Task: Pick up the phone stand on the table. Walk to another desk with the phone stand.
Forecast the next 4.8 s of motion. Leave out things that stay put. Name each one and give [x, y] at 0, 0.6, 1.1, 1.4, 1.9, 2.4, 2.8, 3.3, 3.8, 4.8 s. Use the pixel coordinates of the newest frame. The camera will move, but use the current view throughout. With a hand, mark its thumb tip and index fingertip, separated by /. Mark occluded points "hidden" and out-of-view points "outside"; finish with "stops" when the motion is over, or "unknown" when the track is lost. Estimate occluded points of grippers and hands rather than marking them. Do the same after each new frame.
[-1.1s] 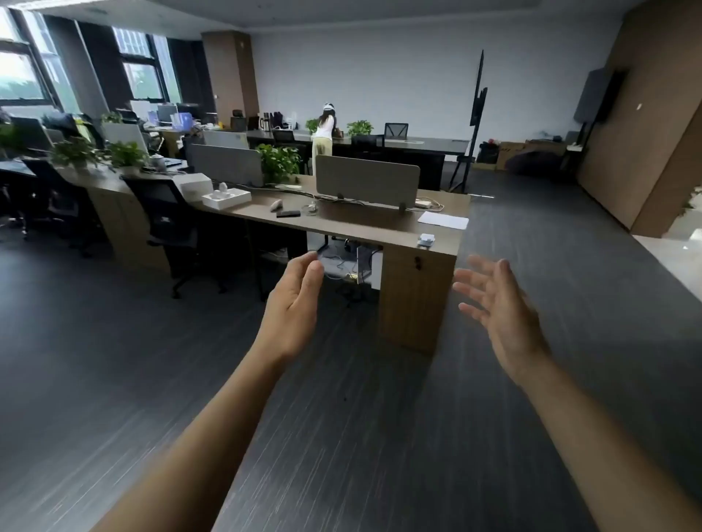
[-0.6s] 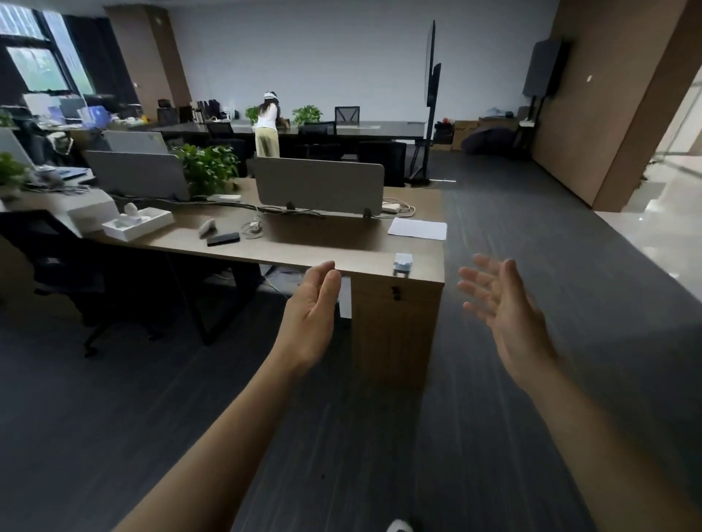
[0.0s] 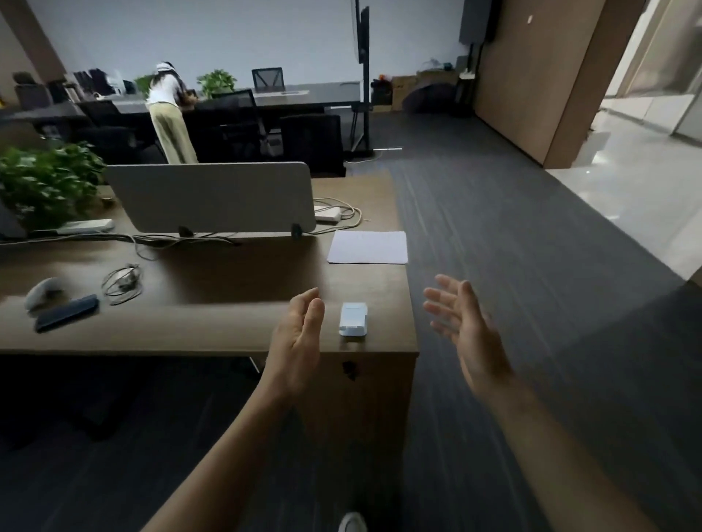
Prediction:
light blue folding phone stand: [353, 320] [353, 315] [348, 296] [323, 278] [75, 458] hidden hidden hidden hidden hidden
left hand: [320, 297]/[318, 285] [342, 311]/[338, 307] [338, 295]/[337, 290] [311, 276]/[306, 269] [30, 474]/[27, 453] unknown
right hand: [462, 283]/[433, 277] [363, 309]/[365, 312] [356, 294]/[357, 297] [329, 271]/[333, 273] [89, 417]/[95, 423] unknown

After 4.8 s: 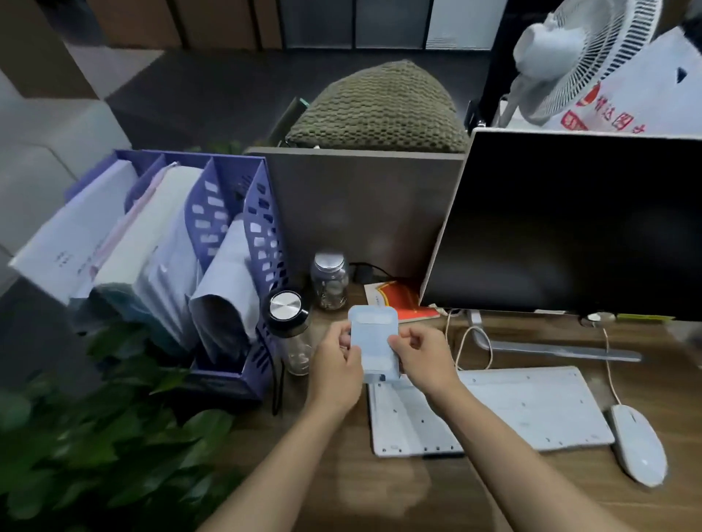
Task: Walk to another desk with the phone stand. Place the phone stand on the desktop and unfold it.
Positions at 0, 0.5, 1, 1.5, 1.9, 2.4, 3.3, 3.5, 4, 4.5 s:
light blue folding phone stand: [374, 342] [376, 327] [385, 334] [384, 333] [381, 334] [383, 318] [390, 308] [390, 308] [395, 310] [397, 312]
left hand: [352, 350]/[362, 327] [356, 330]/[363, 313] [368, 333]/[372, 321] [369, 350]/[370, 314] [376, 354]/[371, 313] [381, 346]/[374, 313] [372, 325]/[350, 304] [370, 291]/[364, 298] [380, 296]/[373, 300] [382, 298]/[375, 301]
right hand: [392, 338]/[395, 354] [391, 322]/[393, 333] [398, 327]/[400, 336] [380, 360]/[374, 297] [382, 362]/[375, 308] [390, 333]/[380, 282] [415, 307]/[405, 313] [426, 296]/[394, 317] [420, 299]/[386, 308] [421, 304]/[391, 312]

